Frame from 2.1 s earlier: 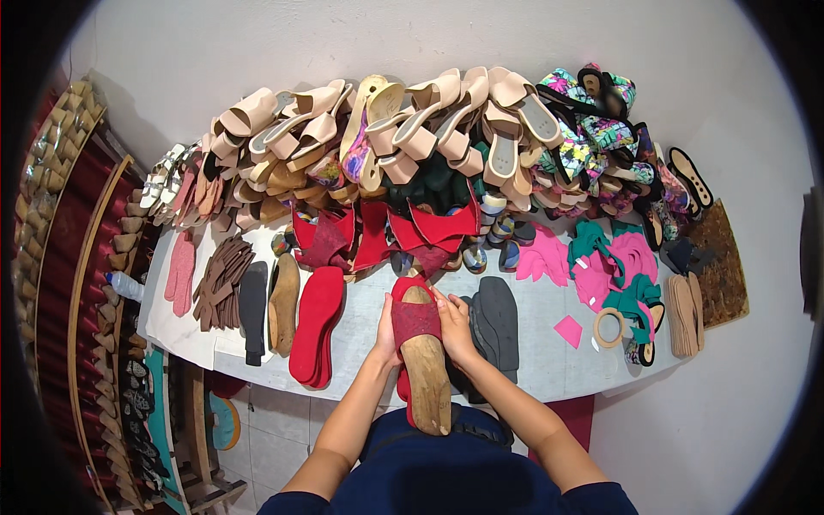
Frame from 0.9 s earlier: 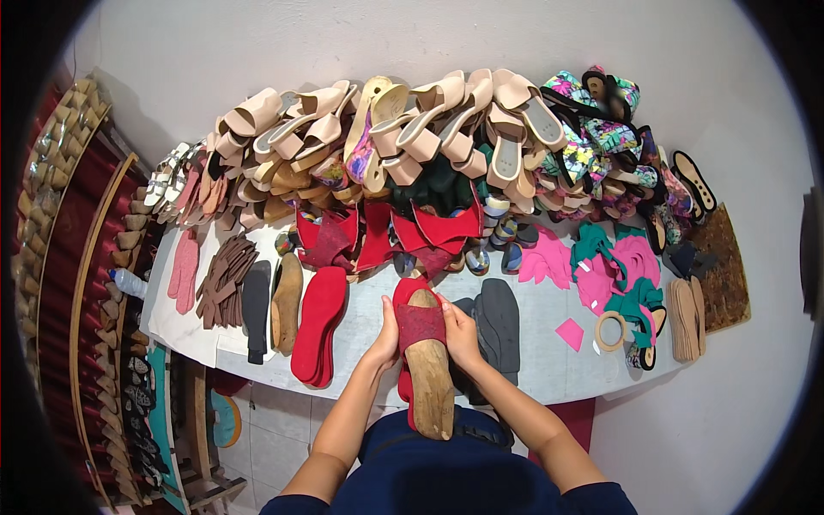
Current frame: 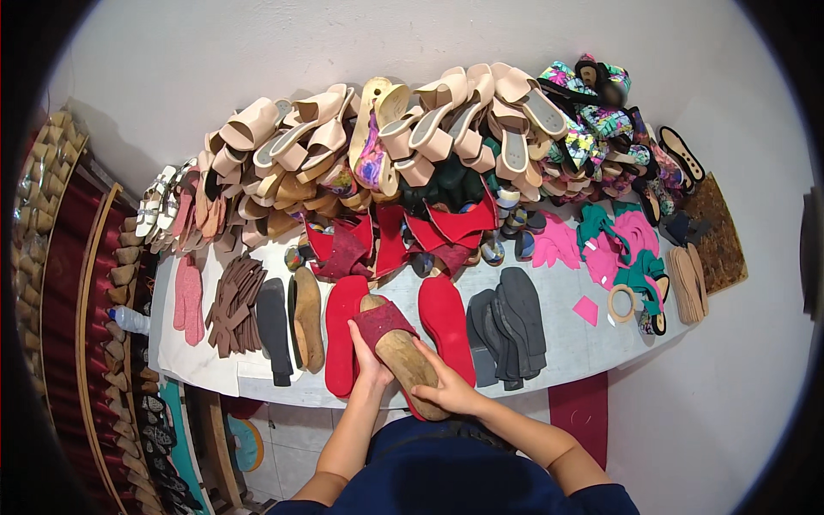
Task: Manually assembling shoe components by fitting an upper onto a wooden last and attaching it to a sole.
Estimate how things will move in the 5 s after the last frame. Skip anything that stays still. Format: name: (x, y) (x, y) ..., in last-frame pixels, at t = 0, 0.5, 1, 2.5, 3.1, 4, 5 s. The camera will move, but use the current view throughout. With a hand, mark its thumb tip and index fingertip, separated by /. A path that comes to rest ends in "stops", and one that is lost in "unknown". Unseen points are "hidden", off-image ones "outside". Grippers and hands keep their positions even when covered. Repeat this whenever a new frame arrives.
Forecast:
red slide sandal with glittery strap: (388, 330) (316, 302) (337, 318) (444, 298) (460, 291) (462, 319) (484, 331)
wooden shoe last: (404, 359) (416, 353) (401, 328) (395, 336) stops
left hand: (345, 323)/(389, 314) (266, 278)/(320, 264) (289, 280)/(352, 278) (436, 306)/(437, 294) (459, 304)/(456, 295) (478, 331)/(481, 311) (506, 354)/(504, 338)
right hand: (412, 390)/(416, 340) (422, 382)/(432, 336) (392, 360)/(414, 327) (475, 304)/(478, 301) (475, 304)/(474, 300) (522, 279)/(509, 271) (520, 248)/(504, 253)

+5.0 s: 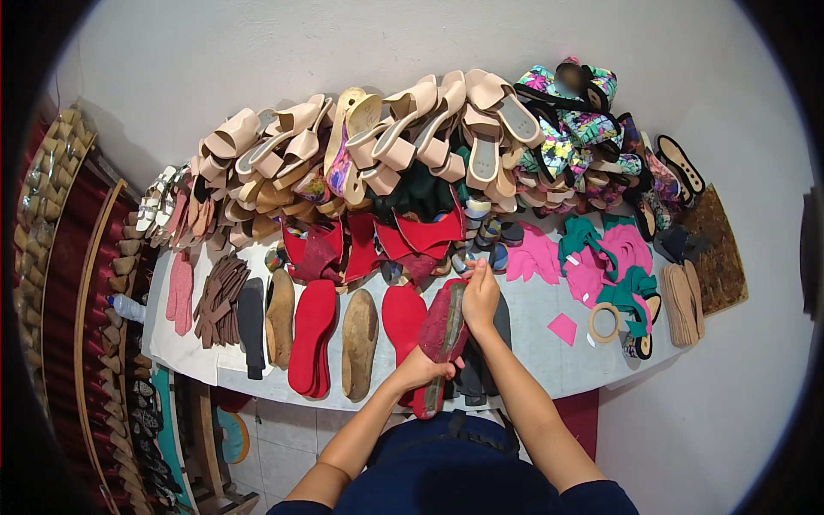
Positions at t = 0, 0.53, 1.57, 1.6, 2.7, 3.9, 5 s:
red slide sandal with glittery strap: (440, 342) (445, 340) (431, 323) stops
dark gray rubber sole: (501, 324) (501, 324) (485, 317) (486, 315) (525, 317) hidden hidden
scuffed dark gray rubber sole: hidden hidden hidden hidden (483, 333) (528, 325) (536, 319)
left hand: (459, 369)/(462, 352) (408, 320)/(462, 335) (388, 312)/(441, 311) (390, 311)/(443, 311) (386, 313)/(438, 311) (389, 323)/(441, 319) (389, 322)/(439, 318)
right hand: (484, 261)/(470, 265) (477, 270)/(473, 266) (507, 301)/(500, 294) (504, 301)/(499, 293) (472, 347)/(497, 308) (511, 334)/(532, 313) (491, 334)/(507, 317)

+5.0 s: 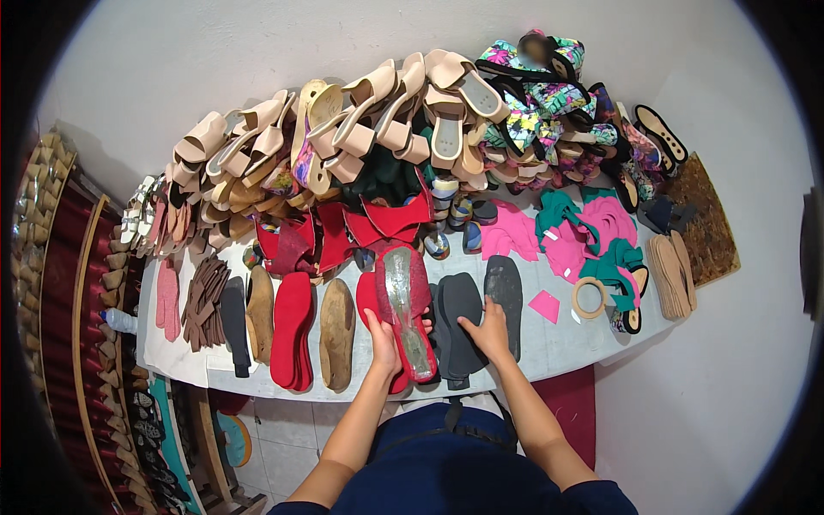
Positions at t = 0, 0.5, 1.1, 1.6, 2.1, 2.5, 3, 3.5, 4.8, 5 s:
red slide sandal with glittery strap: (406, 310) (407, 308) (413, 296) (419, 300) (424, 301) (422, 300) (433, 301) (437, 298) (432, 315) (431, 314)
smooth dark gray rubber sole: (460, 324) (458, 322) (454, 289) (436, 287) (442, 291) (442, 288) (453, 299) (456, 300) (440, 307) (441, 307)
left hand: (364, 309)/(415, 301) (364, 305)/(416, 299) (373, 289)/(419, 283) (385, 289)/(437, 291) (439, 315)/(441, 298) (449, 321)/(443, 295) (449, 324)/(447, 308) (451, 331)/(451, 309) (428, 336)/(453, 316) (428, 333)/(453, 318)
right hand: (472, 315)/(488, 297) (458, 309)/(481, 291) (483, 256)/(480, 251) (459, 254)/(460, 245) (463, 261)/(468, 251) (465, 257)/(469, 248) (473, 227)/(473, 214) (467, 202)/(465, 233) (440, 215)/(451, 238) (435, 219)/(455, 243)

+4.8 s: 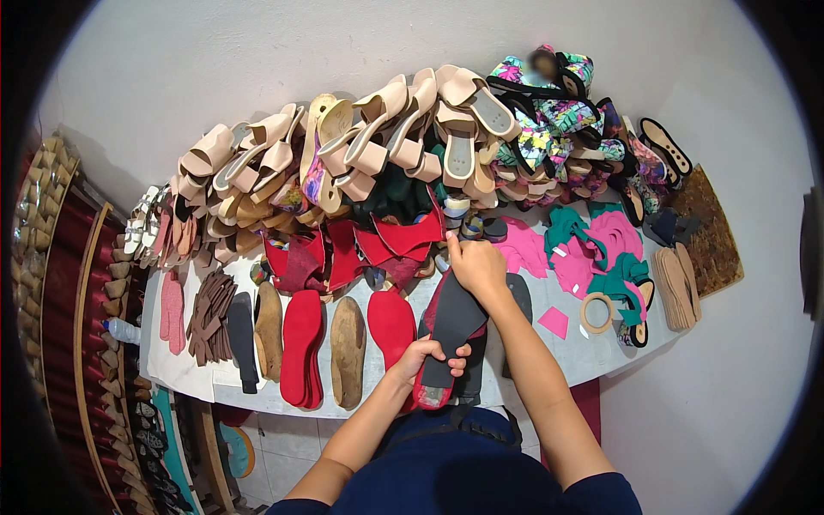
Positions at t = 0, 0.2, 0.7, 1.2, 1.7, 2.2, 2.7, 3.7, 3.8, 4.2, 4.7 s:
red slide sandal with glittery strap: (444, 335) (444, 335) (442, 327) (453, 320) (448, 322) (460, 312) (464, 310) (457, 319) (454, 316) (459, 320) (442, 312)
smooth dark gray rubber sole: (452, 327) (453, 327) (457, 323) (466, 318) (459, 331) (475, 321) (478, 319) (471, 317) (468, 316) (472, 318) (453, 309)
left hand: (442, 356)/(465, 336) (441, 353)/(466, 338) (453, 353)/(461, 330) (462, 345)/(461, 327) (458, 346)/(450, 326) (460, 353)/(452, 330) (457, 352)/(451, 328) (454, 368)/(459, 323) (447, 369)/(456, 323) (449, 378)/(465, 333) (447, 353)/(454, 321)
right hand: (452, 235)/(462, 258) (447, 240)/(466, 263) (466, 234)/(470, 258) (480, 236)/(482, 253) (454, 264)/(457, 251) (498, 227)/(483, 262) (511, 224)/(492, 258) (493, 225)/(493, 252) (490, 224)/(492, 252) (492, 228)/(485, 251) (466, 217)/(466, 243)

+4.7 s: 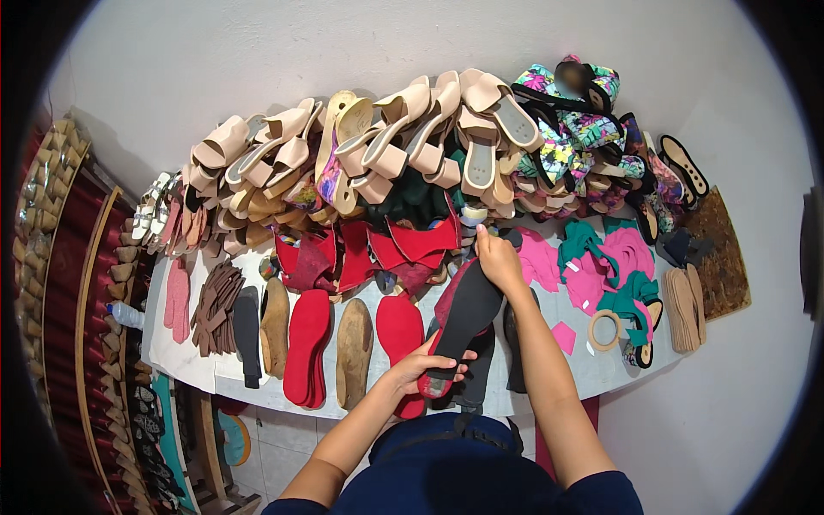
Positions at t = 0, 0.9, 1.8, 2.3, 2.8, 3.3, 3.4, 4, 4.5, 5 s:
red slide sandal with glittery strap: (452, 322) (445, 335) (442, 325) (455, 316) (446, 318) (447, 324) (450, 329) (433, 323) (406, 317) (450, 331)
smooth dark gray rubber sole: (463, 319) (447, 327) (450, 317) hidden hidden hidden hidden hidden hidden hidden
multicolored patterned block heel: (456, 267) hidden hidden hidden hidden hidden hidden hidden (457, 271) (489, 312)
left hand: (454, 364)/(463, 331) (402, 285)/(420, 284) (431, 366)/(455, 341) (442, 364)/(446, 319) (436, 332)/(433, 323) (451, 352)/(454, 329) (453, 352)/(449, 328) (437, 356)/(435, 327) (411, 351)/(410, 321) unknown
right hand: (483, 227)/(481, 252) (441, 234)/(450, 265) (458, 225)/(461, 256) (493, 242)/(486, 271) (472, 262)/(467, 259) (457, 268)/(458, 262) (455, 272)/(459, 266) (452, 262)/(446, 260) (456, 285)/(469, 257) (489, 326)/(501, 301)

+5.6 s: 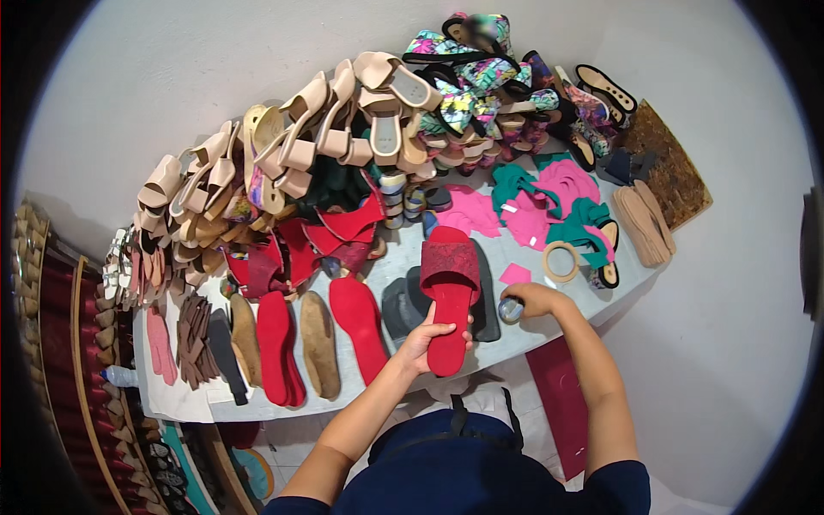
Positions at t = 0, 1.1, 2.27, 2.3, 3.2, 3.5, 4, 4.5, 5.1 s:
red slide sandal with glittery strap: (449, 296) (507, 300) (500, 279) (501, 279) (497, 286) (497, 288) (498, 288) (501, 283) (497, 277)
left hand: (452, 328)/(451, 296) (518, 328)/(505, 300) (507, 309)/(505, 306) (508, 309)/(505, 306) (504, 316)/(498, 313) (506, 316)/(499, 315) (509, 317)/(496, 315) (511, 338)/(491, 317) (514, 333)/(505, 321)
right hand: (519, 318)/(502, 298) (520, 244)/(504, 259) (485, 230)/(482, 226) (485, 230)/(482, 227) (481, 240)/(477, 236) (480, 241)/(477, 238) (481, 243)/(477, 239) (511, 289)/(520, 266) (497, 320)/(503, 285)

